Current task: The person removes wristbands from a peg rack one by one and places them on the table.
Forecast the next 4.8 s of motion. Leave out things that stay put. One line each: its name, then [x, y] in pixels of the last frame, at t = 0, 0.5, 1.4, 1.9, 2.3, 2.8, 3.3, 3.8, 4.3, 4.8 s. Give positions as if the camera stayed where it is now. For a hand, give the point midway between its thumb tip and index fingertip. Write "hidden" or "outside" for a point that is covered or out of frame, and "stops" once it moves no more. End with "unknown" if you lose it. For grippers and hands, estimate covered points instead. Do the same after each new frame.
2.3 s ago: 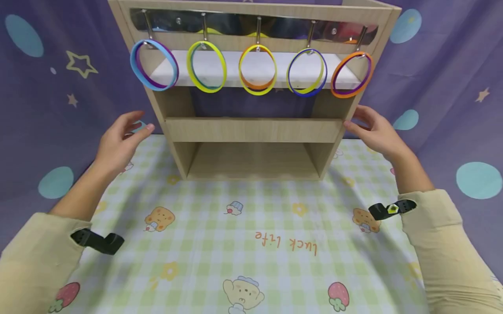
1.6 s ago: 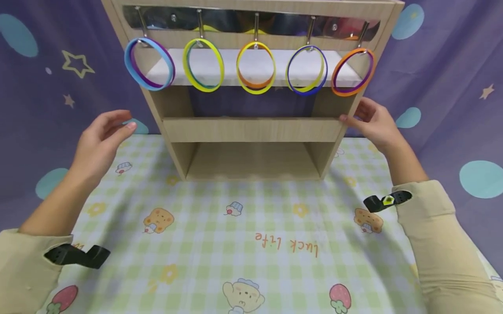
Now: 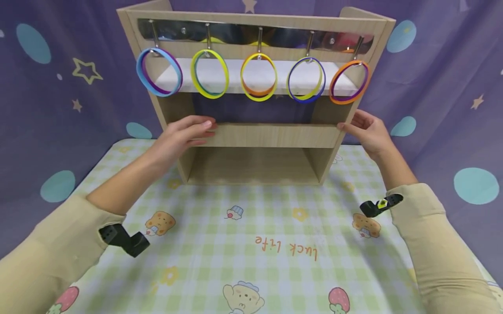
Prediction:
left hand: [207, 122] [222, 125] [256, 122] [282, 118] [306, 119] [337, 104] [332, 94] [334, 92] [339, 96] [347, 97]

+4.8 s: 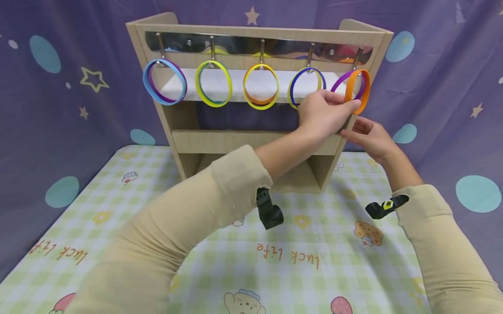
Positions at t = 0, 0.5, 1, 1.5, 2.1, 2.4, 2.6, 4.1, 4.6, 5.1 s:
orange wristband: [358, 92] [360, 91] [374, 97] [363, 129] [344, 152] [335, 162] [330, 169] [314, 207] stops
left hand: [347, 105] [345, 100] [351, 97] [339, 123] [322, 148] [314, 157] [312, 163] [299, 203] stops

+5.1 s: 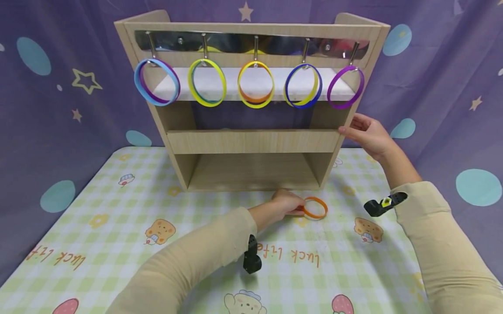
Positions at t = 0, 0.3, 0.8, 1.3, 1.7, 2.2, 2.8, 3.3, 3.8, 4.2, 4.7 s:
left hand: [301, 204] [301, 204] [298, 203] [300, 204] [301, 204] [300, 204] [300, 204] [297, 201] [302, 184] [304, 166] [319, 140]

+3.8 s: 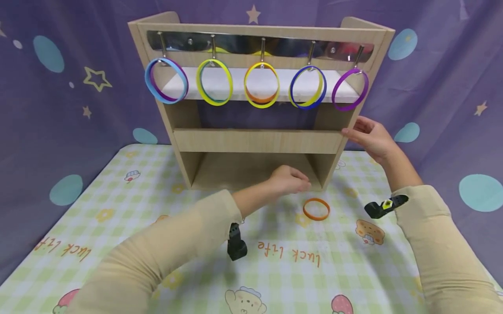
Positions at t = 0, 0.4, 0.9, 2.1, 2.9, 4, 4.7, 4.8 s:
purple wristband: [351, 90] [351, 90] [351, 90] [352, 90] [360, 91] [349, 144] [323, 166] [320, 166]
left hand: [304, 184] [307, 166] [323, 140] [336, 110] [347, 101] [331, 134] [307, 158] [304, 160]

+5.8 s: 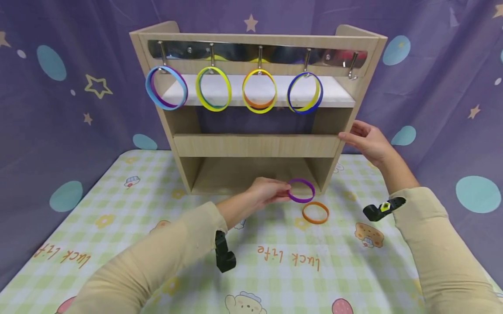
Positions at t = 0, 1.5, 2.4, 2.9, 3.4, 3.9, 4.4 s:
purple wristband: [301, 191] [290, 213] [289, 214] [286, 212] stops
left hand: [284, 187] [276, 209] [276, 210] [272, 208] stops

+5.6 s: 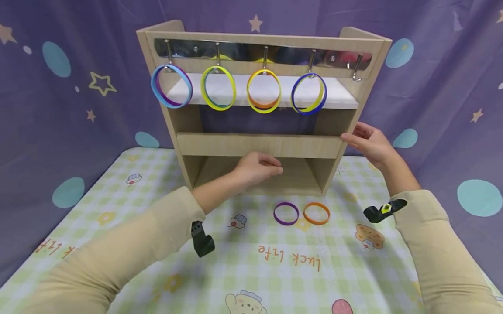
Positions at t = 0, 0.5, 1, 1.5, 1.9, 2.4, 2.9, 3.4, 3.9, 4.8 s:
dark blue wristband: [309, 94] [309, 94] [309, 94] [308, 93] [309, 94] [310, 93] [320, 94] [320, 127] [310, 163] [293, 199]
left hand: [276, 169] [287, 139] [298, 121] [299, 114] [300, 113] [303, 111] [305, 109] [308, 123] [299, 158] [280, 189]

